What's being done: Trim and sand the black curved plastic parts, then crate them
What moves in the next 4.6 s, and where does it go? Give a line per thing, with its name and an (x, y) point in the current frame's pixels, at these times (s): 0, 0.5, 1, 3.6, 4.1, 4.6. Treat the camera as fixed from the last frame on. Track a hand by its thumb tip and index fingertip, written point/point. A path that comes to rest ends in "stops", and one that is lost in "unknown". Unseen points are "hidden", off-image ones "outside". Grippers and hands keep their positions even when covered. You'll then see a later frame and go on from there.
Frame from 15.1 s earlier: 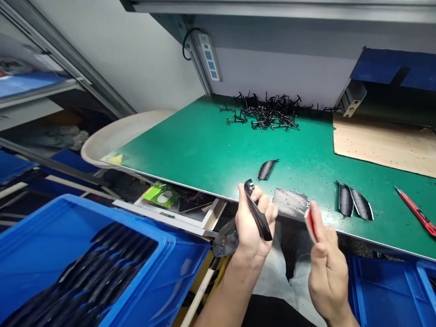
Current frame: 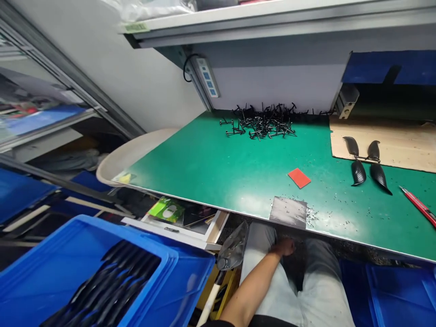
black curved plastic part: (374, 150) (370, 147) hidden hidden (319, 186) (236, 163)
black curved plastic part: (352, 145) (348, 144) (410, 103) hidden (273, 178) (273, 178)
black curved plastic part: (380, 178) (377, 165) (384, 192) (359, 188) stops
black curved plastic part: (358, 173) (358, 172) (376, 157) (329, 169) stops
black plastic sprue: (366, 160) (363, 157) (397, 142) hidden (328, 166) (347, 145)

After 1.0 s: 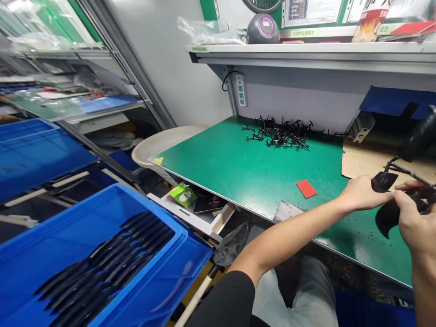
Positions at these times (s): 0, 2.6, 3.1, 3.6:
black curved plastic part: hidden hidden (325, 198) (255, 163)
black curved plastic part: (419, 138) hidden (283, 183) (283, 183)
black curved plastic part: (388, 216) (364, 208) stops
black curved plastic part: (384, 182) (336, 184) stops
black plastic sprue: (405, 171) hidden (336, 181) (356, 166)
left hand: (400, 196)/(385, 190) (299, 187)/(295, 180) (313, 201)/(313, 193) (260, 161)/(248, 163)

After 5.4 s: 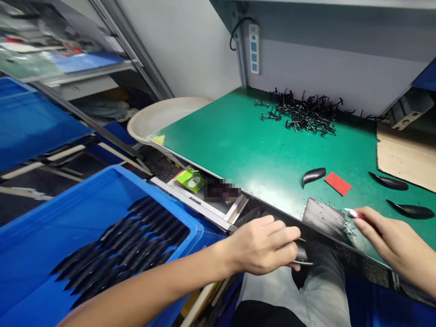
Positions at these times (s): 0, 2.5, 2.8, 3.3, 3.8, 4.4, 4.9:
red utility knife: (356, 214) hidden (379, 251) (356, 269) outside outside (393, 239)
black curved plastic part: (300, 253) (244, 155) stops
black curved plastic part: (313, 176) (318, 179) (334, 242) (335, 259) (317, 188) (314, 175) (314, 175)
black curved plastic part: (413, 211) (413, 211) (413, 211) (413, 211) (408, 208) (409, 222) (328, 243)
left hand: (302, 269)/(292, 251) (315, 184)/(310, 181) (323, 228)/(318, 233) (322, 250)/(322, 254) (311, 191)/(316, 197) (351, 221)/(348, 219) (353, 247)/(337, 257)

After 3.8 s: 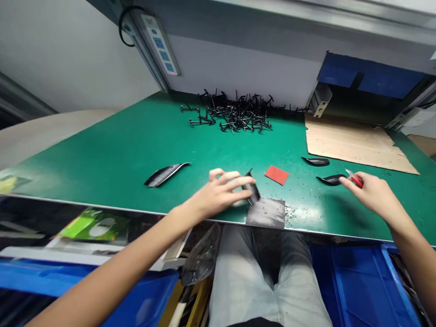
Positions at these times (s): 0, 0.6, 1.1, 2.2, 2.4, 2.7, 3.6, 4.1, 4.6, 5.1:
red utility knife: (356, 180) (361, 188) (309, 215) (273, 261) (282, 266) (322, 241) (375, 210) (348, 235) (322, 249) (370, 226)
black curved plastic part: (251, 188) (254, 175) stops
black curved plastic part: (332, 180) (330, 193) (261, 244) (251, 269) (259, 274) (290, 257) (348, 197) stops
black curved plastic part: (317, 162) (317, 162) (317, 162) (317, 162) (317, 162) (317, 162) (328, 161) (313, 239) (307, 252) (321, 221)
left hand: (242, 194)/(251, 198) (274, 213)/(277, 210) (268, 241)/(268, 253) (239, 270)/(239, 293) (246, 268)/(252, 285) (281, 257)/(278, 275) (329, 164)/(327, 159) (327, 241)/(328, 253) (306, 247)/(309, 270) (310, 226)/(303, 217)
right hand: (337, 182)/(354, 192) (346, 194)/(347, 199) (305, 205)/(297, 215) (250, 284)/(281, 262) (264, 287)/(295, 273) (300, 258)/(295, 250) (360, 207)/(362, 211) (344, 250)/(348, 243) (303, 263)/(324, 255) (348, 224)/(345, 224)

